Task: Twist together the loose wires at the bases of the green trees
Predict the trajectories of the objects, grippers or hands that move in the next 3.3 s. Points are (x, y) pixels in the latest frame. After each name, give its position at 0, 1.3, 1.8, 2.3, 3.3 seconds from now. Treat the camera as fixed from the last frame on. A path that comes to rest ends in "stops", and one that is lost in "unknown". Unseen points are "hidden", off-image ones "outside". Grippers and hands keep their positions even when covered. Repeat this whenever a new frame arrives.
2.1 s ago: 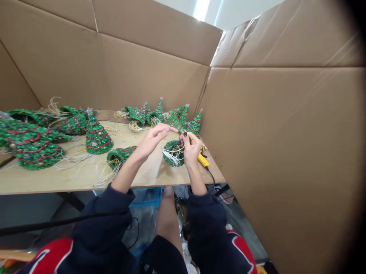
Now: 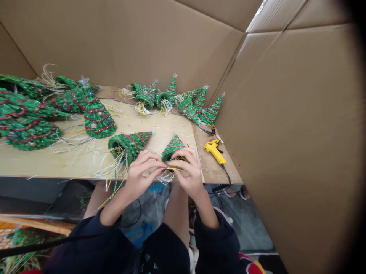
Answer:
small green Christmas tree with white and yellow wires: (173, 150) (181, 153) (185, 154) (189, 156) (180, 156)

